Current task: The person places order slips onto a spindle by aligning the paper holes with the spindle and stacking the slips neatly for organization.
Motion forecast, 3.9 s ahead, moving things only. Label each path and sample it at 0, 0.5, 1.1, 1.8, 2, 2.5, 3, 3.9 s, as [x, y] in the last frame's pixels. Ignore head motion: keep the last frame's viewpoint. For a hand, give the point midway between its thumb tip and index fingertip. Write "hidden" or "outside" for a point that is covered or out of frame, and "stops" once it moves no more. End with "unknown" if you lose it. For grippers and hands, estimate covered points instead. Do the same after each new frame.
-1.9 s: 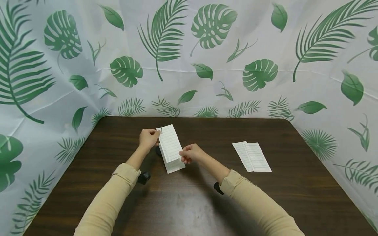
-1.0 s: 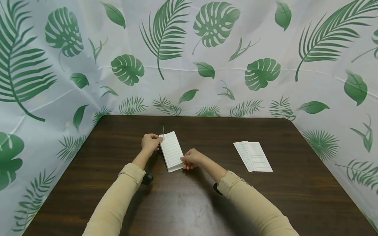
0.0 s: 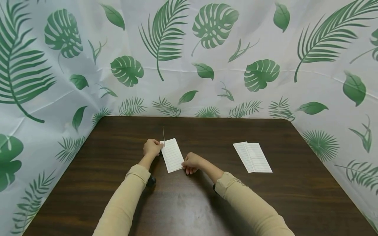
right hand: [189, 167] [190, 168] [195, 164] [205, 160] [211, 158] [227, 155] [247, 153] [262, 152]

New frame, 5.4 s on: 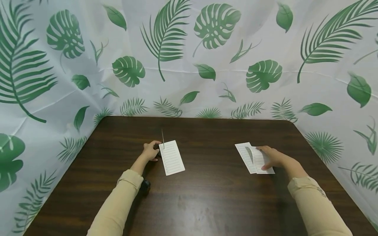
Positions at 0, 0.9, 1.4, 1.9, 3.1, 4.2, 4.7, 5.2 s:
white lined order slip: [260, 160] [253, 150] [250, 146] [245, 142] [227, 138] [217, 144] [203, 148] [193, 149]
left hand: [166, 146] [166, 145] [166, 145] [166, 146] [163, 145] [167, 146] [186, 148] [189, 145]
right hand: [265, 159] [268, 155] [268, 155] [261, 151] [241, 148] [232, 153] [220, 157] [211, 159]

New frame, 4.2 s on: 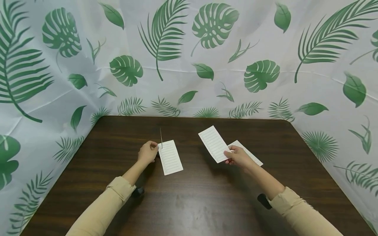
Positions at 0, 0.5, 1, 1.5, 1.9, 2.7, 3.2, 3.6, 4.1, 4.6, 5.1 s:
white lined order slip: [215, 144] [202, 148] [192, 150] [186, 142] [178, 135] [170, 135] [170, 136] [170, 137] [169, 137] stops
left hand: [165, 146] [184, 148] [187, 145] [180, 130] [173, 125] [166, 125] [167, 126] stops
right hand: [230, 152] [218, 156] [209, 159] [202, 154] [195, 148] [185, 147] [185, 148] [184, 149] [184, 149] [183, 151] [183, 153]

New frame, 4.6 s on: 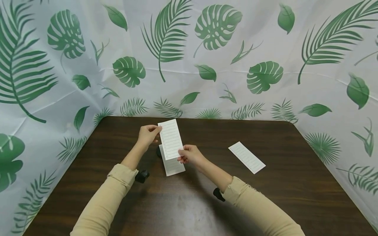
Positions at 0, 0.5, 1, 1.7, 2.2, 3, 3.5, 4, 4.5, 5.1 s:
white lined order slip: [171, 139] [171, 140] [171, 150] [173, 155] stops
left hand: [168, 128] [167, 129] [168, 139] [168, 144] stops
right hand: [185, 152] [186, 153] [188, 162] [190, 169] [190, 171] [189, 172] [191, 172] [196, 172] [208, 166] [239, 153]

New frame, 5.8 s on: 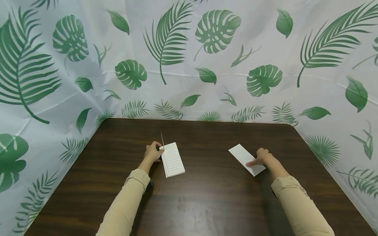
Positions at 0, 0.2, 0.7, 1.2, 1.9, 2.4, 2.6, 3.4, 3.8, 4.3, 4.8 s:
white lined order slip: [246, 159] [246, 159] [246, 159] [245, 161] [235, 153] [225, 146] [221, 146] [203, 150] [195, 151] [185, 143] [173, 137]
left hand: [169, 147] [169, 148] [169, 148] [169, 148] [169, 147] [166, 142] [165, 138] [186, 144] [190, 144] [180, 132] [170, 123]
right hand: [260, 159] [260, 161] [258, 162] [260, 162] [251, 158] [240, 153] [235, 152] [218, 156] [211, 158] [200, 155] [188, 148]

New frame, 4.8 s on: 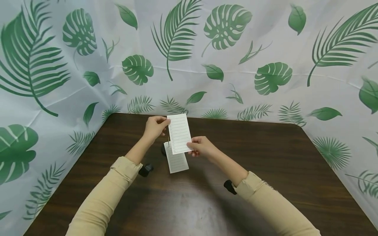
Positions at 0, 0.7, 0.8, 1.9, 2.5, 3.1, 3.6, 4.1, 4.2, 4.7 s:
white lined order slip: [180, 134] [176, 134] [176, 134] [175, 136] [175, 138] [175, 137] [174, 137] [176, 144] [176, 146] [177, 151]
left hand: [176, 120] [174, 122] [174, 123] [174, 126] [173, 126] [174, 126] [173, 126] [174, 134] [174, 136] [174, 140]
right hand: [193, 146] [190, 145] [190, 145] [189, 149] [189, 150] [189, 150] [190, 149] [191, 155] [191, 157] [193, 163]

